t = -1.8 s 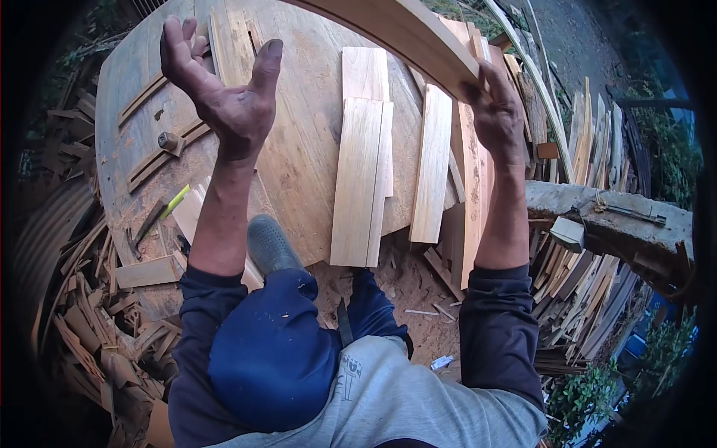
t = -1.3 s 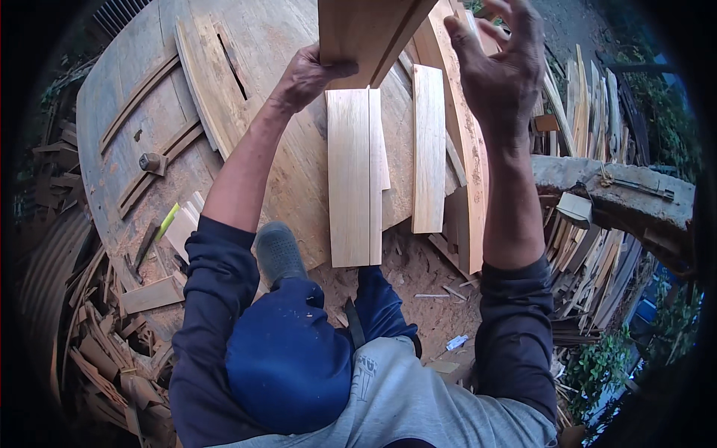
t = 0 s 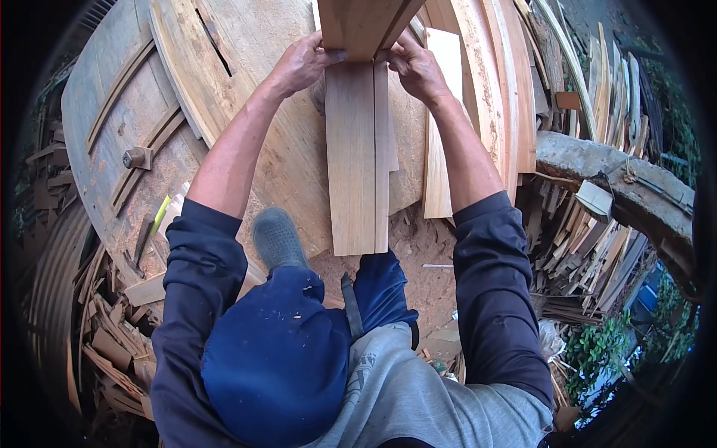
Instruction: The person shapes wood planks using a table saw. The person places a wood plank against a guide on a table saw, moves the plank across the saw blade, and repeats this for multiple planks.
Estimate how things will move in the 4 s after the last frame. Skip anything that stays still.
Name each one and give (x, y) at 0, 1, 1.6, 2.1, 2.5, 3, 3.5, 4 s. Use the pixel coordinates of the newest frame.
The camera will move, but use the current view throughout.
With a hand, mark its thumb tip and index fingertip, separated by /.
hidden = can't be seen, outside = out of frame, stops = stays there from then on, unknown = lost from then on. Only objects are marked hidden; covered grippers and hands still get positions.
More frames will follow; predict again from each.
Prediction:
grooved wooden plank: (364, 16) (372, 18) (373, 18) (374, 9) (366, 0) outside (457, 108) (432, 119)
left hand: (344, 53)/(343, 45) (348, 51)/(348, 41) (346, 51)/(348, 42) (346, 54)/(351, 43) (344, 56)/(351, 45) (349, 52)/(358, 38) (240, 108)/(239, 91) (223, 158)/(218, 145)
right hand: (382, 52)/(379, 39) (388, 53)/(389, 41) (391, 53)/(387, 38) (391, 55)/(386, 42) (388, 56)/(383, 42) (392, 47)/(387, 32) (473, 143)/(473, 137) (386, 158)/(397, 131)

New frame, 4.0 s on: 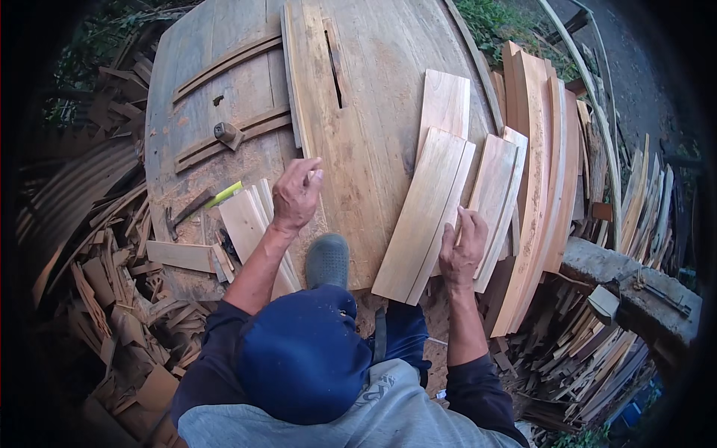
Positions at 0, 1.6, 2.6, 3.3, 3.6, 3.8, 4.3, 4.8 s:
dark pen: hidden (400, 166) (317, 140) (321, 177) stops
left hand: (314, 176)/(314, 162) (234, 137)/(232, 137) (226, 141)/(225, 137) (225, 141)/(225, 138) (231, 137)/(219, 148) (232, 129)/(220, 143) (235, 135)/(218, 145) (232, 135)/(215, 145)
right hand: (446, 226)/(463, 207) (462, 176)/(417, 126) (304, 139)/(313, 128) (320, 188)/(316, 164) (320, 188)/(314, 163) (322, 188)/(317, 164) (316, 189)/(315, 165) (312, 188)/(315, 162)

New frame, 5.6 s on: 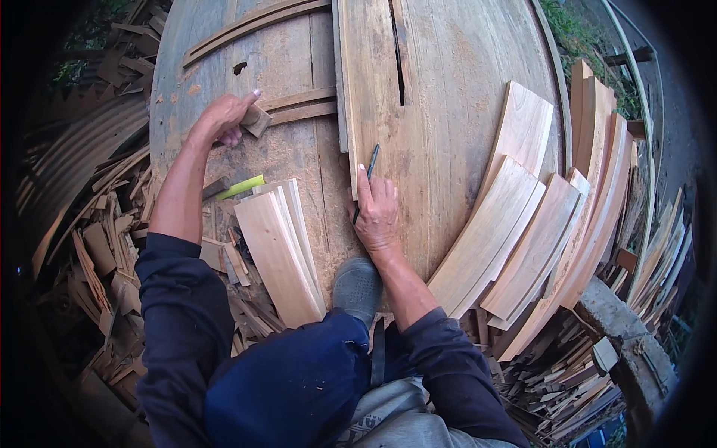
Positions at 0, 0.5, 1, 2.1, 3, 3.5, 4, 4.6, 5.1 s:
grooved pale wooden plank: (491, 240) (491, 240) (491, 240) (453, 345) (408, 222) (389, 202) (389, 176) (387, 157) (386, 144)
left hand: (254, 106)/(241, 125) (266, 112)/(247, 107) (252, 113)/(244, 105) (431, 328)/(438, 309) (392, 281)/(387, 280) (387, 292)/(395, 256) (382, 255)/(385, 220) (378, 242)/(384, 199) (375, 235)/(380, 185)

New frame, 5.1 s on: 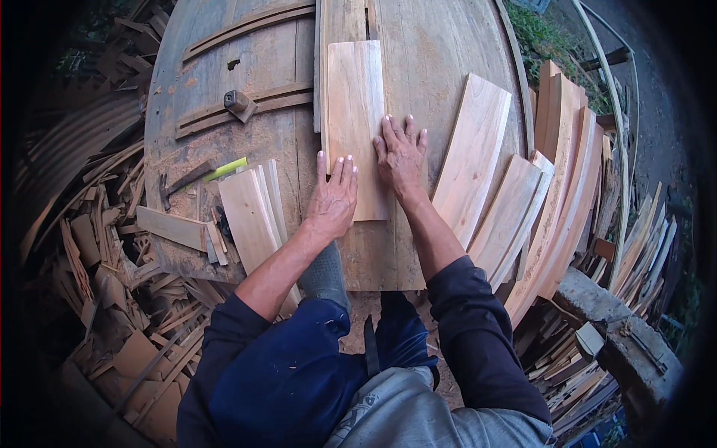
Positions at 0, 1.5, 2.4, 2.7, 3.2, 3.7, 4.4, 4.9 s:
grooved pale wooden plank: (356, 129) (356, 45) (355, 27) (354, 20) (354, 10) (354, 4) outside outside
left hand: (347, 216)/(352, 167) (337, 101)/(347, 54) (337, 71)/(348, 29) unknown

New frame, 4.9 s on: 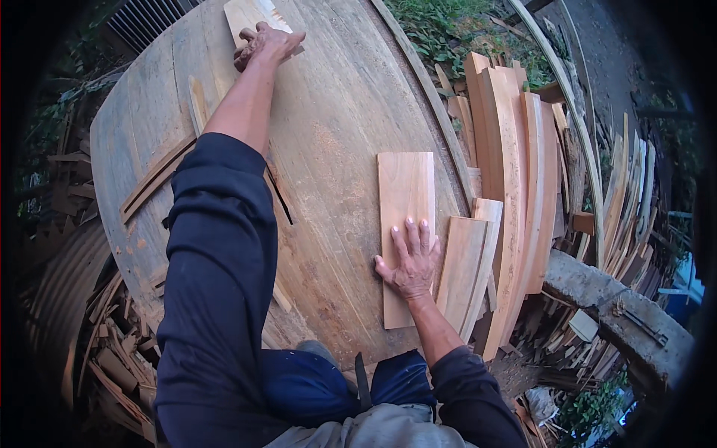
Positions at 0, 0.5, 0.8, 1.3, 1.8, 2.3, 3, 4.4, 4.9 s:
grooved pale wooden plank: (258, 22) (372, 126) (405, 184) (417, 186) stops
grooved pinkish wooden plank: (407, 239) (480, 311) (457, 327) (334, 307) (324, 286) (306, 260) (284, 226) (272, 182) (276, 168)
left hand: (302, 39)/(261, 29) (406, 202)/(374, 165) (393, 277)/(379, 254) (350, 369)/(338, 351) (350, 343)/(344, 321) (330, 320)/(319, 293) (312, 293)/(292, 250) (280, 216)/(261, 166) (271, 204)/(254, 158)
right hand: (381, 260)/(397, 230) (515, 333)/(484, 274) (481, 358)/(450, 300) (327, 321)/(331, 292) (334, 292)/(340, 266) (315, 258)/(315, 231) (340, 239)/(333, 218) (359, 242)/(348, 224) (359, 244)/(348, 226)

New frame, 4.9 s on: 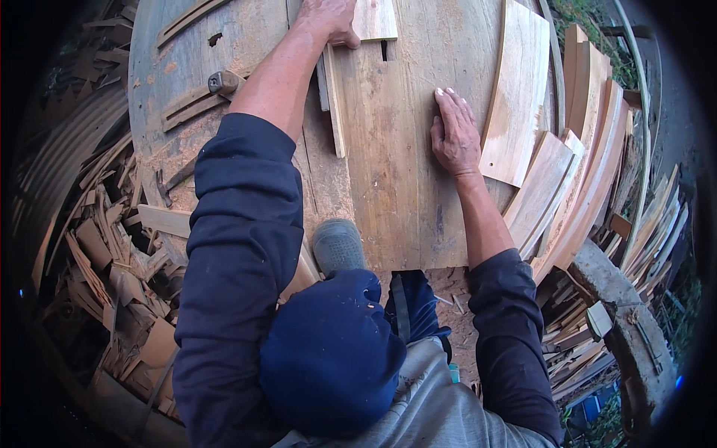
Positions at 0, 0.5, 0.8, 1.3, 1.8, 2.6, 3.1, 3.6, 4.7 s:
grooved pinkish wooden plank: (373, 15) outside outside outside outside outside hidden (538, 98) (496, 187)
left hand: (353, 46)/outside (349, 32)/outside (346, 23)/outside (342, 10)/outside outside outside unknown
right hand: (440, 119)/(439, 92) (441, 122)/(442, 99) (442, 125)/(443, 102) (442, 128)/(444, 106) (440, 134)/(441, 110) (428, 141)/(431, 117) (429, 132)/(433, 108) (529, 173)/(541, 154) (502, 179)/(554, 177)

